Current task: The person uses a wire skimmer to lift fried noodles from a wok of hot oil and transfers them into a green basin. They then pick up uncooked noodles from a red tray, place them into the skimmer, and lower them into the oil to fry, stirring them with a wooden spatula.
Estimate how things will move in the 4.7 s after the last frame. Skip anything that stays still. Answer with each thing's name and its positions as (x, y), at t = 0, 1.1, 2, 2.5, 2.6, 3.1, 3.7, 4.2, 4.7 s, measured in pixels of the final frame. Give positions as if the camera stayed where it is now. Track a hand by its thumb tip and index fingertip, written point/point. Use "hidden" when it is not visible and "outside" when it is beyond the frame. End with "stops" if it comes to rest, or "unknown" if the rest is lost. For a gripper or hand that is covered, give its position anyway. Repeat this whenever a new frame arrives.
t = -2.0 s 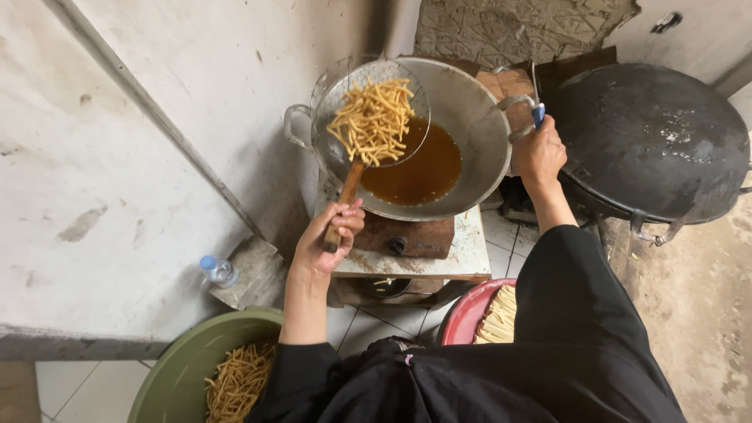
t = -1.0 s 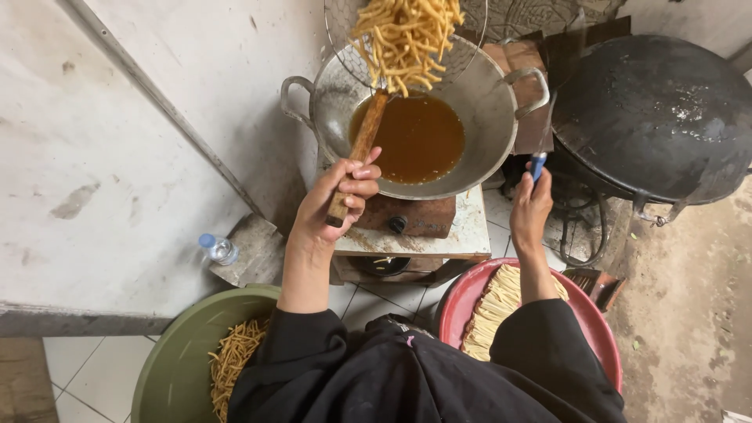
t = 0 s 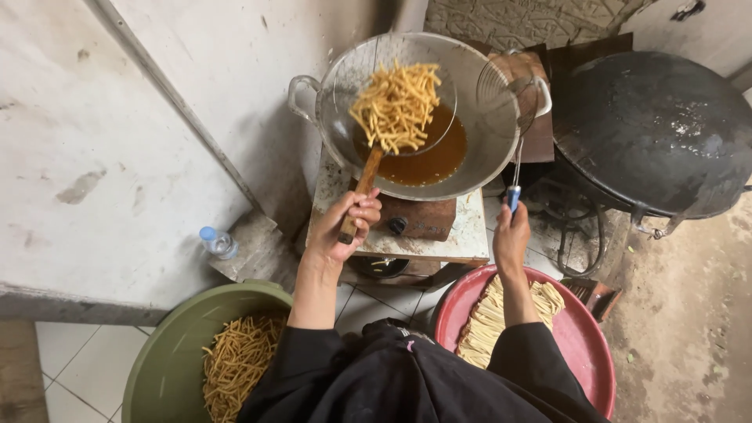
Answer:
large wire skimmer with wooden handle: (381, 134) (387, 137) (390, 132) (398, 127) (399, 131) (389, 137) (265, 264) outside outside
small wire skimmer with blue handle: (521, 132) (496, 148) (501, 147) (505, 147) (502, 149) (476, 146) (390, 230) (284, 358) (292, 375)
batch of golden fried noodles: (396, 106) (403, 102) (405, 98) (413, 90) (416, 94) (405, 95) (277, 209) (168, 379) (153, 414)
left hand: (362, 196)/(377, 189) (366, 201)/(383, 192) (368, 196)/(385, 187) (374, 198)/(390, 187) (374, 202)/(391, 190) (368, 218)/(385, 202) (260, 369)/(281, 338) outside outside
right hand: (505, 208)/(505, 202) (492, 215)/(489, 213) (495, 216)/(492, 212) (500, 213)/(494, 210) (498, 211)/(490, 210) (482, 211)/(472, 209) (409, 294)/(401, 289) (316, 413)/(314, 408) (306, 406)/(307, 408)

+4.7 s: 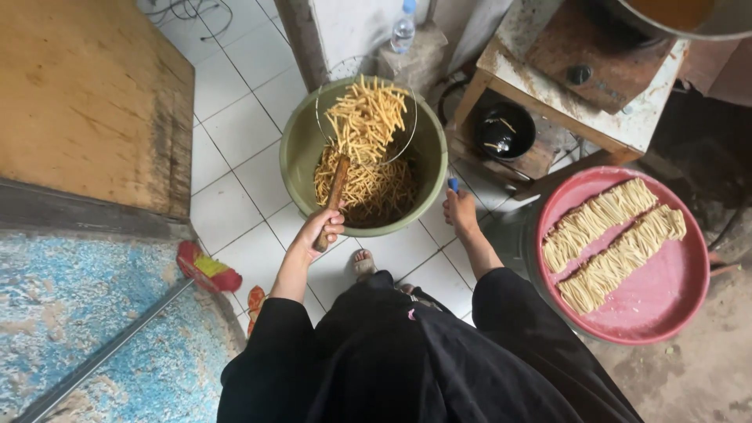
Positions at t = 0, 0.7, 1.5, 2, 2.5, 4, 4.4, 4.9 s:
large wire skimmer with wooden handle: (348, 148) (352, 152) (362, 150) (331, 134) (428, 30) (655, 189) (679, 188) (687, 186)
small wire skimmer with blue handle: (448, 162) (414, 128) (420, 119) (428, 115) (505, 57) outside (751, 271) outside
batch of golden fried noodles: (367, 118) (361, 148) hidden hidden hidden hidden hidden hidden
left hand: (340, 211)/(346, 204) (334, 213)/(325, 197) (328, 218)/(324, 201) (324, 205)/(320, 201) (387, 140)/(396, 135) (590, 226)/(580, 228) (616, 224)/(611, 226) (622, 224)/(626, 227)
right hand: (449, 190)/(445, 194) (424, 168)/(433, 162) (429, 160)/(438, 150) (434, 147)/(440, 144) (490, 121)/(478, 120) (616, 329)/(608, 336) (622, 327)/(615, 334) (550, 276)/(536, 286)

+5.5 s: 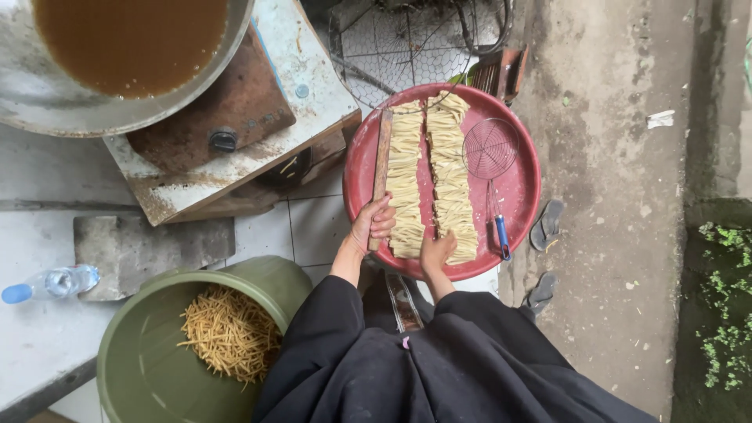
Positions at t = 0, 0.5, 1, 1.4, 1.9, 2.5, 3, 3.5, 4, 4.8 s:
large wire skimmer with wooden handle: (389, 106) (390, 85) (394, 88) (399, 60) (398, 43) (395, 42) (391, 47) (397, 56) (412, 59) (395, 64)
bunch of raw noodles: (445, 110) (443, 109) (442, 114) (442, 120) (443, 123) (441, 133) (441, 123) (464, 111) (427, 18) (409, 39)
left hand: (389, 197)/(396, 193) (393, 185)/(400, 180) (398, 186)/(405, 180) (404, 154)/(412, 151) (404, 128)/(411, 125) (402, 128)/(409, 125) (399, 132)/(406, 129) (401, 138)/(407, 137) (410, 148)/(410, 147) (401, 146)/(393, 155)
right hand: (427, 226)/(448, 228) (448, 128)/(459, 94) (445, 130)/(451, 98) (442, 138)/(446, 105) (440, 137)/(442, 108) (435, 145)/(437, 122) (437, 136)/(441, 123) (461, 109)/(458, 111) (426, 38)/(431, 26) (437, 147)/(444, 129)

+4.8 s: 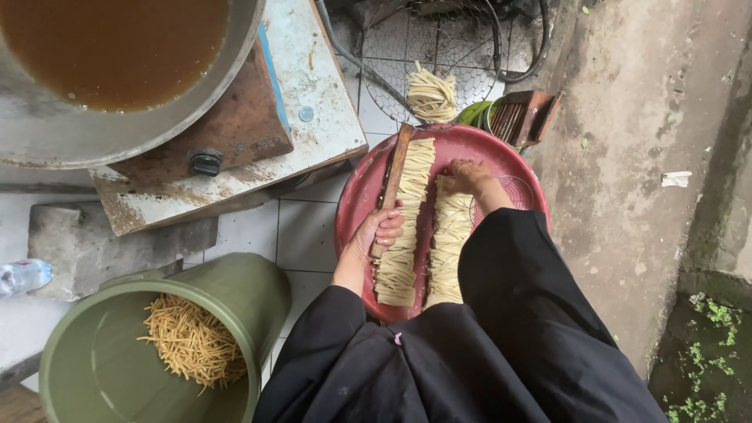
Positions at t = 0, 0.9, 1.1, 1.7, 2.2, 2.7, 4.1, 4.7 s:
large wire skimmer with wooden handle: (410, 118) (408, 117) (411, 120) (420, 128) (427, 151) (425, 188) outside outside
small wire skimmer with blue handle: (517, 197) (517, 197) (517, 197) (517, 197) (510, 270) (509, 278) hidden hidden
bunch of raw noodles: (431, 94) (429, 94) (433, 99) (443, 108) (451, 136) (448, 179) outside outside
smaller bunch of raw noodles: (452, 184) (459, 162) (476, 131) (450, 80) (459, 110) (457, 157) outside outside
left hand: (401, 208)/(390, 217) (399, 209)/(403, 208) (400, 211)/(396, 217) (404, 220)/(393, 227) (407, 240)/(392, 248) (404, 273)/(384, 281) (119, 255)/(110, 251) (75, 197)/(68, 202)
right hand: (441, 191)/(453, 172) (457, 161)/(455, 159) (471, 130)/(468, 128) (477, 177)/(478, 175) (483, 291)/(497, 290) (484, 285)/(490, 285) (337, 220)/(344, 167) (241, 161)/(246, 113)

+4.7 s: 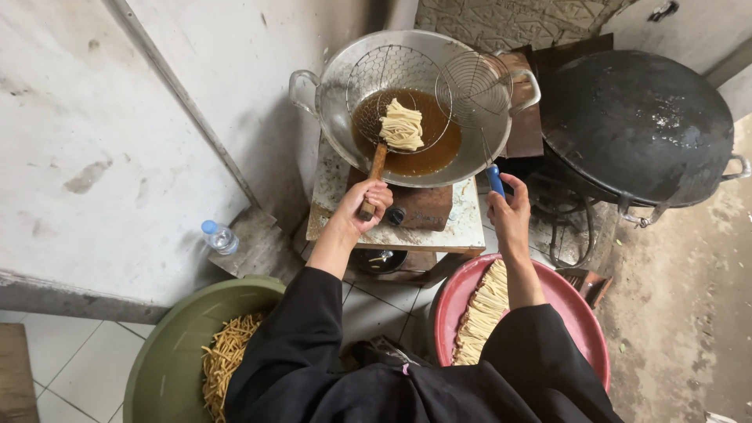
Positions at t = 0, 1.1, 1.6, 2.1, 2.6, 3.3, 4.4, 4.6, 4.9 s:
small wire skimmer with blue handle: (479, 115) (483, 114) (474, 107) (473, 107) (469, 108) (468, 111) (469, 112) (462, 118) (464, 121)
bunch of raw noodles: (402, 132) (406, 148) (398, 136) (408, 131) (410, 130) (410, 130) (412, 130) (404, 127) (406, 124)
smaller bunch of raw noodles: (402, 114) (406, 135) (399, 120) hidden hidden hidden hidden hidden hidden
left hand: (384, 185)/(375, 187) (388, 179)/(389, 186) (367, 166)/(367, 174) (377, 176)/(372, 182) (371, 173)/(369, 181) (371, 170)/(369, 180) (360, 166)/(362, 175) (362, 165)/(363, 175) (372, 166)/(368, 175)
right hand: (492, 195)/(503, 177) (490, 184)/(499, 167) (488, 181)/(498, 164) (489, 179)/(499, 162) stops

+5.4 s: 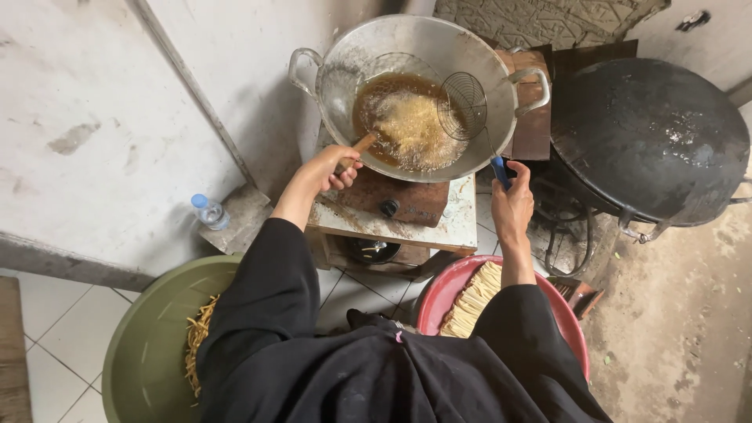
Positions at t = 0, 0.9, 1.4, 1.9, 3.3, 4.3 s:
small wire skimmer with blue handle: (472, 125) (469, 124) (473, 122) (474, 124) (440, 121) (420, 124)
left hand: (358, 155)/(356, 164) (371, 167)/(367, 175) (359, 159)/(357, 169) (371, 154)/(370, 164) (371, 151)/(369, 162) (362, 149)/(361, 161)
right hand: (498, 183)/(510, 166) (496, 183)/(507, 165) (497, 181)/(508, 165) (498, 182)/(510, 165) (463, 175)/(464, 153) (452, 180)/(450, 158)

